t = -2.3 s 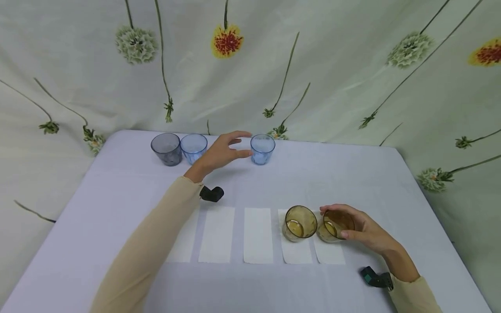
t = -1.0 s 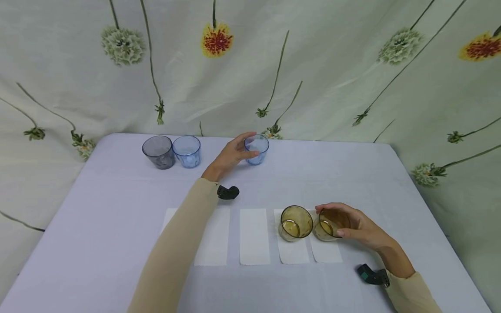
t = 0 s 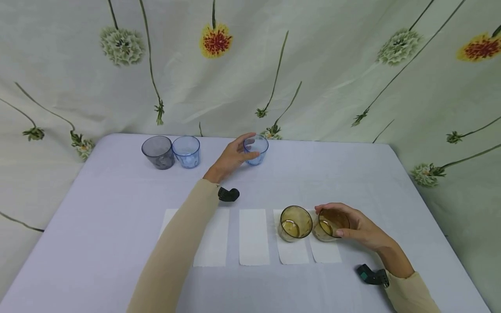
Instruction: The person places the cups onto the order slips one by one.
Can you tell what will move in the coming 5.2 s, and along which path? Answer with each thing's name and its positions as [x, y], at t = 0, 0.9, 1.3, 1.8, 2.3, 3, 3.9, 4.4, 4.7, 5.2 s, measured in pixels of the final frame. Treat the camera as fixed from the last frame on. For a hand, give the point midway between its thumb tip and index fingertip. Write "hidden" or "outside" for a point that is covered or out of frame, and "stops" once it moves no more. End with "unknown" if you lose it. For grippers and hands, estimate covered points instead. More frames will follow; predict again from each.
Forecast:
blue glass cup: [255, 150] [254, 151] [250, 150] [252, 154] [253, 163] [252, 185] [253, 211] [254, 216] [253, 218] [255, 221]
left hand: [247, 143] [246, 144] [242, 143] [244, 149] [245, 159] [244, 183] [245, 210] [246, 214] [246, 217] [249, 219]

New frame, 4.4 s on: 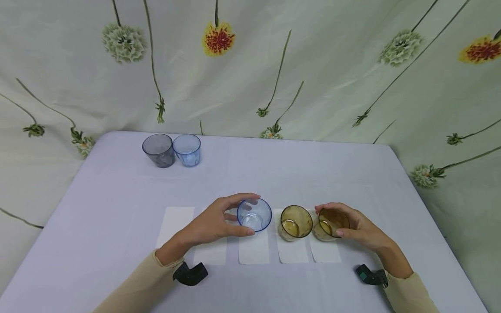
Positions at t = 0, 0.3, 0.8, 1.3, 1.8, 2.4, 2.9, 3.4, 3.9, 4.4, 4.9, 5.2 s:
left hand: [247, 213] [247, 216] [250, 219] [249, 219] [250, 220] [250, 221] [250, 222] [250, 222] [248, 219] [243, 211] [231, 194] [217, 179]

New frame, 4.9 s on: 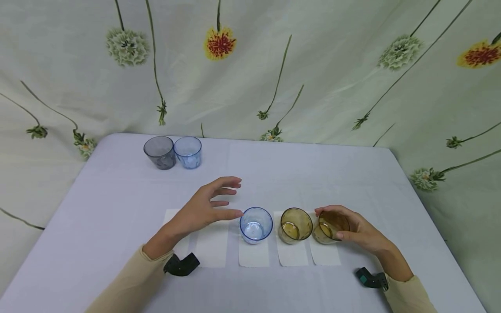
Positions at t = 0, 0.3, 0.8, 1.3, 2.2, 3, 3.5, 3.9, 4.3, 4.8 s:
left hand: [231, 196] [218, 180] [195, 158] [187, 142] [186, 145] [188, 150] [188, 150] [187, 150] [187, 149] [186, 144]

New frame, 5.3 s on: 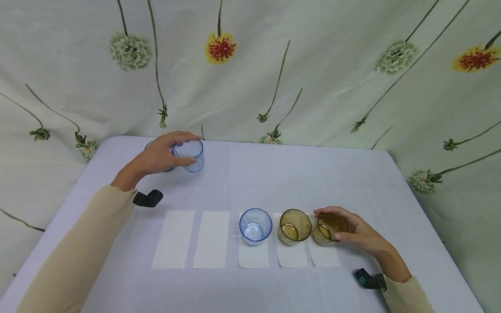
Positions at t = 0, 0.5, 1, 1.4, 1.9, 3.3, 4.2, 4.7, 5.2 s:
blue glass cup: [189, 155] [190, 162] [190, 171] [195, 183] [204, 199] [210, 222] stops
left hand: [188, 150] [190, 159] [192, 170] [196, 182] [206, 199] [213, 226] [215, 229] [216, 227] [208, 211]

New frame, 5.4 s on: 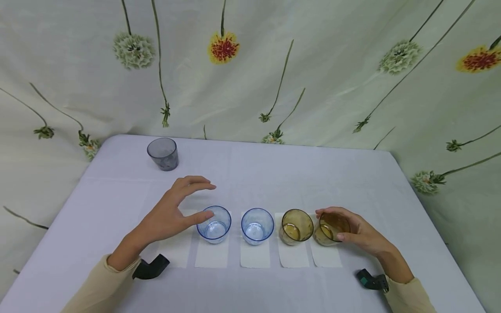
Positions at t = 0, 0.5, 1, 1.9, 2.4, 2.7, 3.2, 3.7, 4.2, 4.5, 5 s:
left hand: [204, 202] [187, 181] [171, 166] [157, 151] [154, 149] [154, 148] [153, 146] [154, 145] [157, 145] stops

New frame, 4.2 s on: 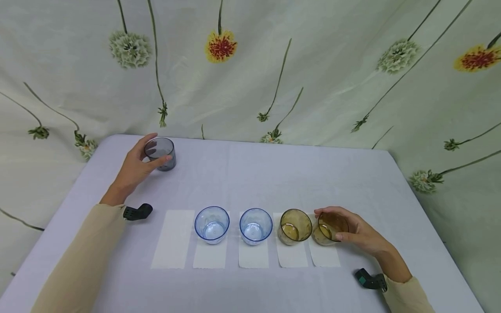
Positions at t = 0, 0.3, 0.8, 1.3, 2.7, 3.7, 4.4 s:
gray glass cup: [160, 154] [161, 154] [160, 154] [157, 156] [169, 192] [169, 213] hidden
left hand: [154, 145] [155, 145] [156, 145] [153, 146] [169, 187] [170, 211] unknown

